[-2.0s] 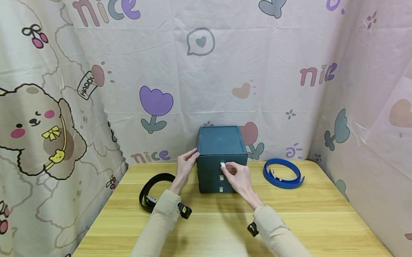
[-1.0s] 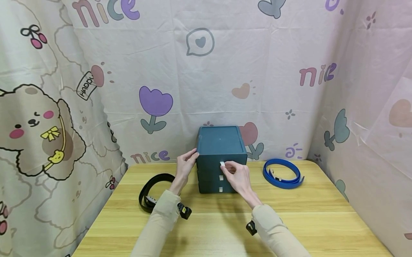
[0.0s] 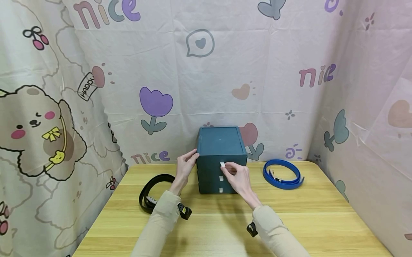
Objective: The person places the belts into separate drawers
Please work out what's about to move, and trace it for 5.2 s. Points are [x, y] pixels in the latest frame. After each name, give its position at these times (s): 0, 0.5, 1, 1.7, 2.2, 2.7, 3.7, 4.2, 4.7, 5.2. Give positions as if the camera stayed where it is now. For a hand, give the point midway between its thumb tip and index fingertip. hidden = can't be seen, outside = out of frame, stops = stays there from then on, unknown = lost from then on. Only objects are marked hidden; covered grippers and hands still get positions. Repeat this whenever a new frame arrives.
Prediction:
teal drawer with white tab: [220, 177] [220, 177] [221, 176] [221, 176] [221, 178] [221, 180] [222, 184] [222, 186] [222, 188] [223, 191]
right hand: [218, 169] [218, 182] [217, 182] [217, 183] [217, 186] [218, 190] [219, 198] [219, 203] [219, 207] [220, 211]

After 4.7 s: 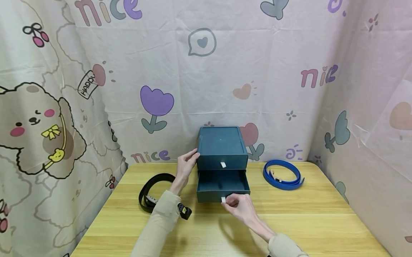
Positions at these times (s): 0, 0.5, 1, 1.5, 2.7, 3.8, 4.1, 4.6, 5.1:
right hand: [220, 207] [220, 212] [219, 216] [221, 219] [221, 223] [222, 219] [228, 210] [251, 182] [273, 178]

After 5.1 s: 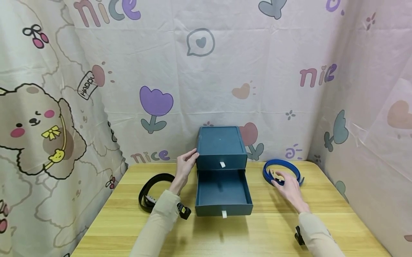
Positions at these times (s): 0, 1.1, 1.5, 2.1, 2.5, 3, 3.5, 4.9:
right hand: [272, 178] [277, 184] [277, 187] [278, 189] [280, 187] [279, 184] [279, 179] [287, 183]

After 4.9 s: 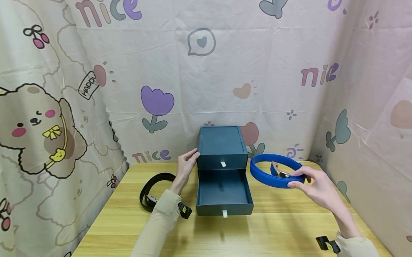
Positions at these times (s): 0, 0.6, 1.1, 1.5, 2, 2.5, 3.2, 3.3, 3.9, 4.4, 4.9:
coiled blue belt: [277, 171] [262, 179] [245, 184] [235, 187] [228, 188] [225, 185] [222, 186] stops
right hand: [288, 183] [275, 191] [259, 196] [246, 198] [236, 197] [230, 194] [226, 195] [225, 195] [225, 200] stops

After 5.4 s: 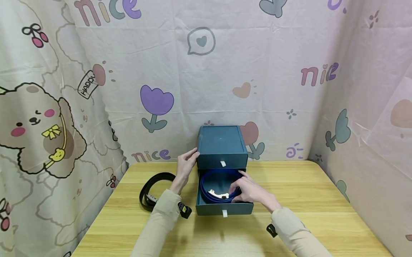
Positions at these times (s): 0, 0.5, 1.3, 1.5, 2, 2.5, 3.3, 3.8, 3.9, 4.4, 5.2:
right hand: [227, 201] [227, 201] [232, 190] [233, 195] [227, 214] [223, 220] [222, 220] [222, 218] [222, 218] [221, 216] [221, 210]

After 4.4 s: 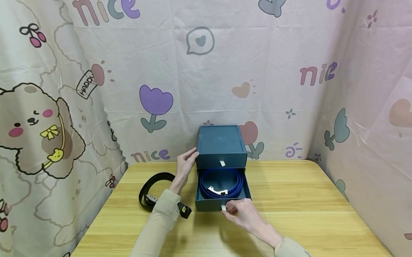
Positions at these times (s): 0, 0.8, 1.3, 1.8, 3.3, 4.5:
teal drawer with white tab: [223, 201] [223, 197] [222, 193] [222, 189] [222, 182] [221, 179]
right hand: [221, 215] [220, 210] [219, 205] [219, 199] [218, 191] [217, 187]

